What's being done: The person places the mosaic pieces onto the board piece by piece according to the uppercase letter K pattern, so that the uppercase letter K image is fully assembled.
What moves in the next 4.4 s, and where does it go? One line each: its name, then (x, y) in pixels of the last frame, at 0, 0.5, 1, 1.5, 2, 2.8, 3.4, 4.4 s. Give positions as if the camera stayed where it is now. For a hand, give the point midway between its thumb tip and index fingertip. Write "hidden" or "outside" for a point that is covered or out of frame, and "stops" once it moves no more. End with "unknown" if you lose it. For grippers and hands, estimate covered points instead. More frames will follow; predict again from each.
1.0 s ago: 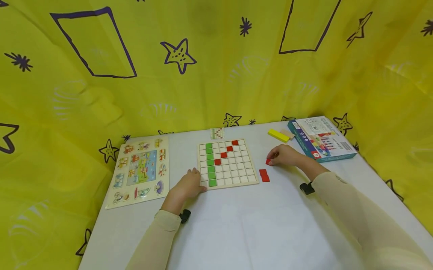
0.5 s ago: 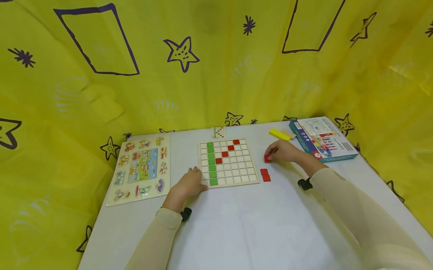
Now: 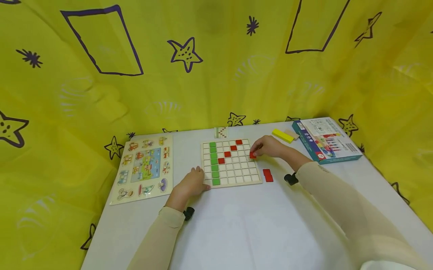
red square mosaic tile: (253, 155) (237, 160) (229, 165) stops
red square mosaic tile: (267, 172) (267, 172) (267, 172) (267, 172) (267, 172) (267, 172) (267, 172) (242, 171)
right hand: (255, 154) (239, 159) (232, 164) (232, 166) (238, 159) (270, 170) (271, 171) (245, 169)

